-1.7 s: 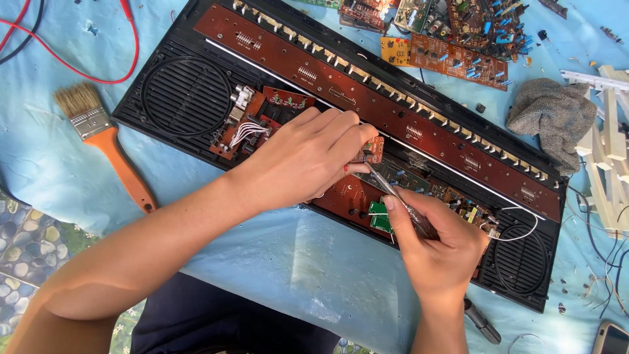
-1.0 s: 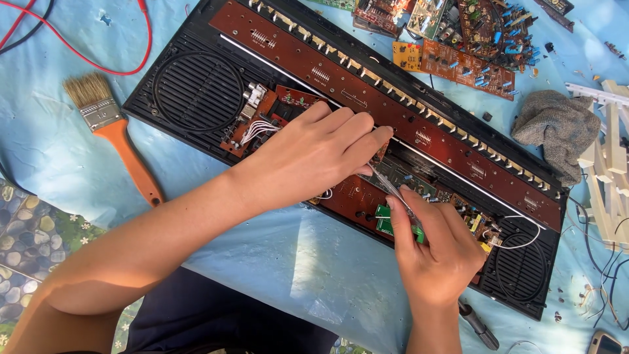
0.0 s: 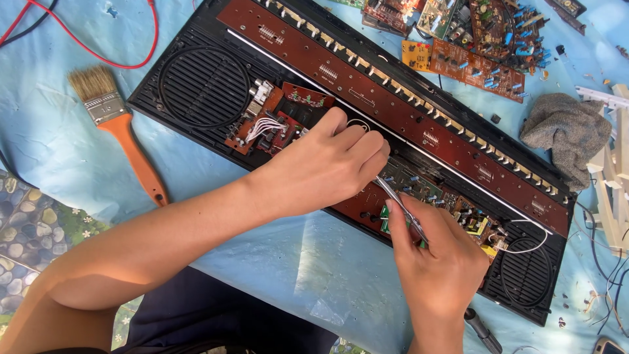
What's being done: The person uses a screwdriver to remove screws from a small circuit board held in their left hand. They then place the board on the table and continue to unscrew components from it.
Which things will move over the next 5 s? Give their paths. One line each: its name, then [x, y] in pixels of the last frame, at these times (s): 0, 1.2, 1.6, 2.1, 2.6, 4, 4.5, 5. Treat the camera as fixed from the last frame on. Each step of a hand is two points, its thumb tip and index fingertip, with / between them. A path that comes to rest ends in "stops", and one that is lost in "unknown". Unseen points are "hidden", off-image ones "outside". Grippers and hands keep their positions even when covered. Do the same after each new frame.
clear-handled screwdriver: [401, 205] [442, 233] [407, 238] [435, 232] [413, 226] [392, 213] [400, 230] [392, 223]
small brown circuit board: hidden [385, 218] [372, 207] [403, 203] [379, 199] hidden [368, 204] [359, 202]
left hand: [366, 146]/[375, 146] [382, 238]/[394, 193] [376, 218]/[383, 177] [406, 219]/[415, 175] [383, 204]/[390, 175] [383, 184]/[378, 151] [375, 221]/[382, 188] [362, 224]/[369, 190]
right hand: [396, 202]/[403, 199] [443, 234]/[443, 227] [408, 232]/[410, 228] [428, 229]/[433, 224] [406, 226]/[408, 221] [393, 218]/[391, 216] [397, 233]/[402, 226] [395, 227]/[402, 225]

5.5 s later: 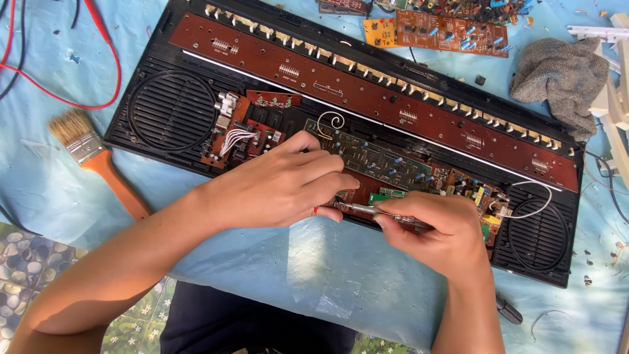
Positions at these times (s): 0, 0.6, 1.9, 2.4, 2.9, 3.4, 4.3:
clear-handled screwdriver: [383, 213] [367, 207] [381, 207] [377, 195] [413, 197] [371, 218] [373, 233]
small brown circuit board: [340, 198] [345, 194] [336, 188] [333, 169] [343, 177] [347, 197] [346, 210]
left hand: [343, 218]/[348, 183] [349, 221]/[358, 182] [350, 209]/[355, 167] [348, 185]/[346, 142] [357, 186]/[357, 145] [352, 184]/[357, 168] [351, 229]/[330, 199]
right hand: [378, 215]/[381, 209] [369, 210]/[375, 202] [379, 205]/[385, 201] [376, 193]/[382, 190] [378, 199]/[393, 194] [370, 205]/[359, 201] [361, 229]/[364, 229]

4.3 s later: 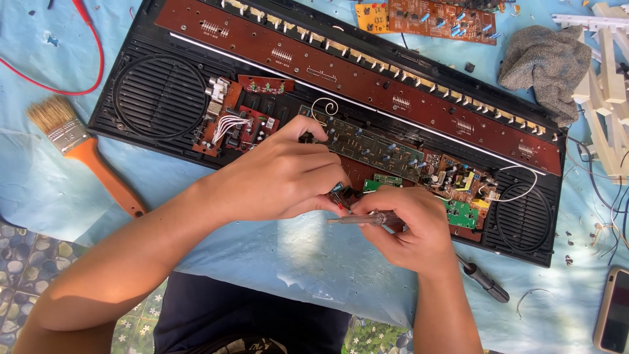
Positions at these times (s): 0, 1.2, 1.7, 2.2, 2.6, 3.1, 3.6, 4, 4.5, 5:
clear-handled screwdriver: [370, 218] [379, 194] [378, 198] [383, 185] [385, 173] [400, 172] [384, 183] [383, 182] [386, 179] [394, 170]
small brown circuit board: [343, 196] [356, 165] [355, 164] [355, 164] [357, 165] [363, 166] stops
left hand: [348, 214]/[327, 185] [352, 180]/[368, 139] [354, 181]/[370, 141] [356, 181]/[370, 140] [357, 183]/[369, 141] [364, 189]/[374, 141] [354, 183]/[369, 144] [358, 189]/[370, 153] [358, 186]/[372, 149] [353, 181]/[371, 139]
right hand: [358, 214]/[361, 214] [361, 193]/[365, 192] [361, 193]/[367, 197] [363, 188]/[369, 196] [364, 184]/[368, 193] [380, 180]/[380, 186] [366, 185]/[362, 188] [366, 185]/[365, 196] stops

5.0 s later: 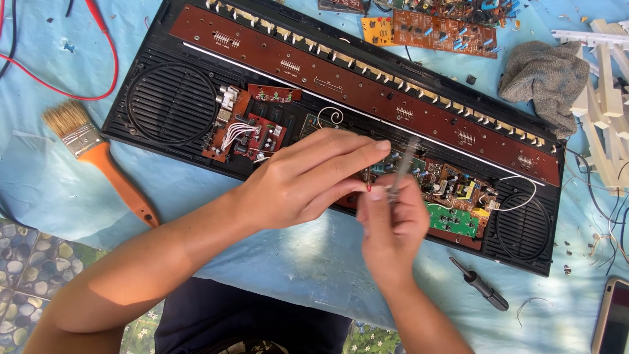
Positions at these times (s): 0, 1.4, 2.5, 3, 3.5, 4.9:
clear-handled screwdriver: [399, 178] [398, 185] [383, 207] [376, 209] [376, 207] [387, 204]

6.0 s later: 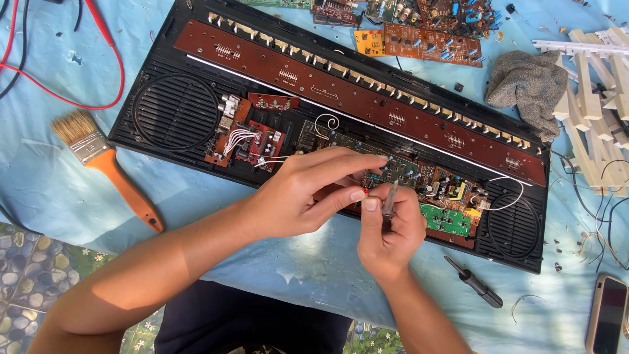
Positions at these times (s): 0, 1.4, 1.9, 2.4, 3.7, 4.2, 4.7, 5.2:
clear-handled screwdriver: [389, 204] [377, 218] [438, 201] [422, 193] [394, 202] [400, 192] [400, 196] [451, 139]
small brown circuit board: [369, 178] [364, 173] [365, 168] [351, 159] [357, 175] [357, 179] [354, 174] [339, 220]
left hand: [361, 193]/[381, 161] [360, 187]/[379, 158] [358, 184]/[378, 153] [352, 170]/[360, 138] [354, 190]/[340, 162] [356, 193]/[351, 164] [358, 184]/[365, 154] [335, 230]/[351, 219]
right hand: [372, 198]/[373, 201] [365, 202]/[373, 198] [415, 195]/[415, 196] [399, 189]/[395, 189] [361, 183]/[382, 184] [380, 192]/[390, 180] [372, 187]/[387, 178] [437, 164]/[454, 170]

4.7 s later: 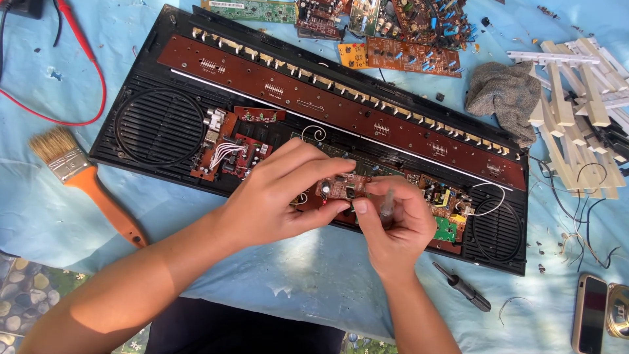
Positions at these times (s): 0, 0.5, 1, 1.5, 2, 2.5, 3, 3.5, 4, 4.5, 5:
clear-handled screwdriver: [387, 206] [434, 150] [462, 164] [391, 297] [373, 315] [368, 313] [370, 310] [371, 307] [374, 313] stops
small brown circuit board: [342, 187] [327, 233] [320, 283] [314, 280] [313, 278] [314, 277] stops
left hand: [346, 197]/[351, 168] [325, 243]/[340, 232] [314, 294]/[325, 279] [308, 291]/[317, 276] [308, 284]/[316, 273] stops
right hand: [360, 198]/[374, 189] [422, 175]/[438, 180] [471, 185]/[479, 168] [397, 277]/[388, 283] [347, 299]/[341, 294] [343, 296]/[336, 297] [344, 295]/[336, 295] [345, 292]/[337, 295] [354, 297]/[343, 301] [355, 295]/[340, 301] [355, 291]/[340, 302]

